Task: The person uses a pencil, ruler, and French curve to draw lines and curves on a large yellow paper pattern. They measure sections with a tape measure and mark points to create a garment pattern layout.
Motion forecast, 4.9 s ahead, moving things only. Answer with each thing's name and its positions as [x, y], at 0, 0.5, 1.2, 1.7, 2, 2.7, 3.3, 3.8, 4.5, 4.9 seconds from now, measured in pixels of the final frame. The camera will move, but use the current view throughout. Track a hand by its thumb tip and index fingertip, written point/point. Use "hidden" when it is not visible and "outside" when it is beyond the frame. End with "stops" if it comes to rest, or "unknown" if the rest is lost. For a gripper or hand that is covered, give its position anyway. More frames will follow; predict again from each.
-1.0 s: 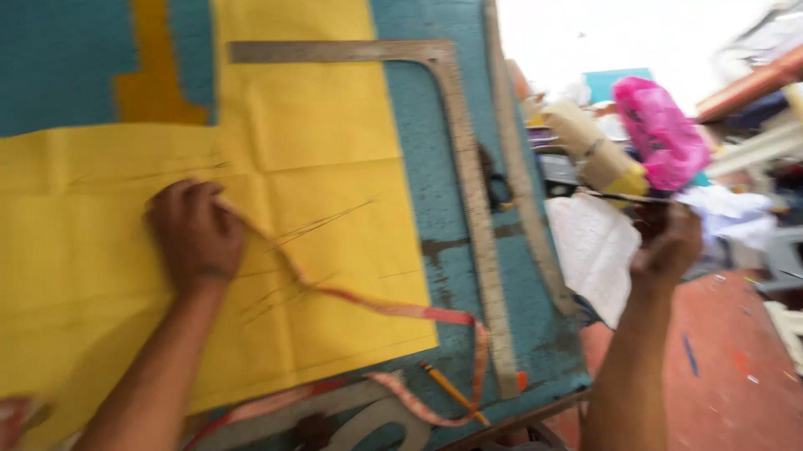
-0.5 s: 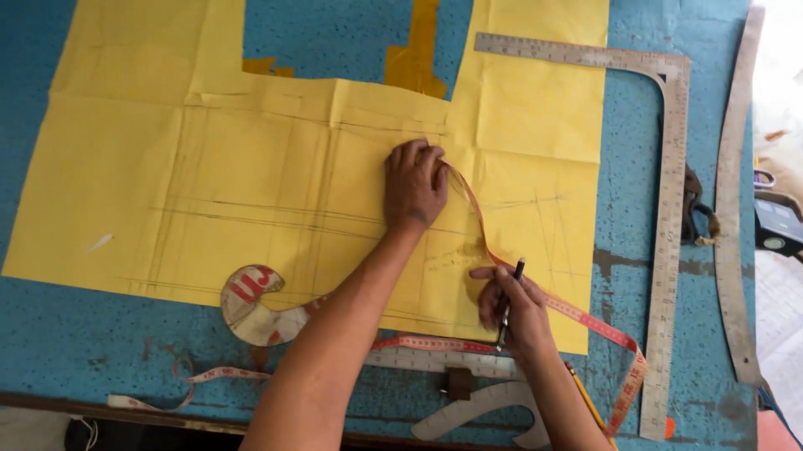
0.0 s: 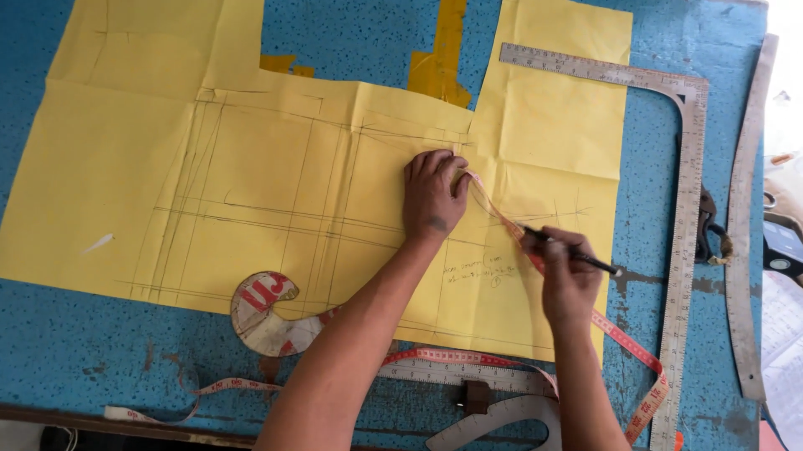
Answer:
black pen: [567, 251] [528, 266] [501, 304] [501, 305] [500, 302] [516, 302] outside outside hidden hidden
red and pink tape measure: [630, 343] [626, 341] [616, 338] [617, 340] [616, 338] [621, 342] [652, 337] [625, 334] [573, 274] [632, 337]
left hand: [468, 177]/[464, 166] [468, 180]/[462, 170] [467, 179]/[461, 170] [468, 178]/[462, 170] [468, 178]/[462, 170] [464, 178]/[463, 172] [473, 172]/[474, 165] [465, 168]/[470, 160] [475, 173]/[473, 156] [452, 168]/[462, 159]
right hand: [552, 244]/[540, 234] [500, 253]/[502, 244] [479, 293]/[473, 290] [481, 293]/[473, 290] [480, 294]/[473, 290] [501, 317]/[497, 321] outside outside [576, 293]/[577, 264] [497, 230]/[498, 223]

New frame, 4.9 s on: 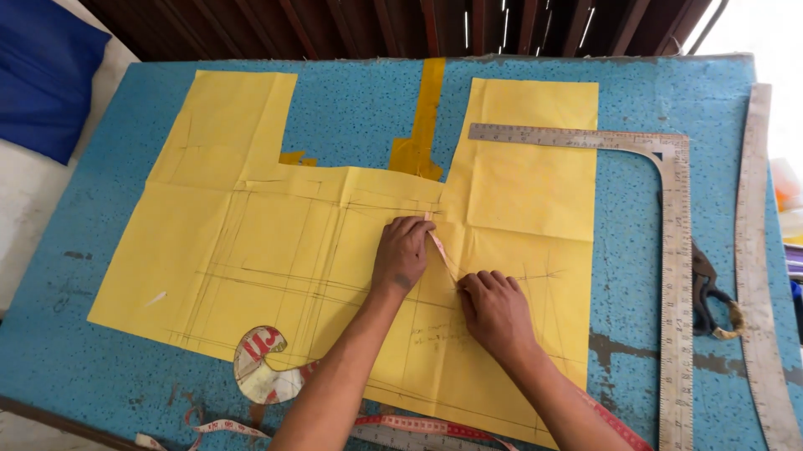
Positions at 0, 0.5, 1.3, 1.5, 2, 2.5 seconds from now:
red and pink tape measure: [611, 421] [596, 409] [611, 418] [571, 395] [560, 389] [560, 388]
right hand: [464, 295]/[465, 288] [440, 268]/[446, 271] [443, 275]/[446, 278] stops

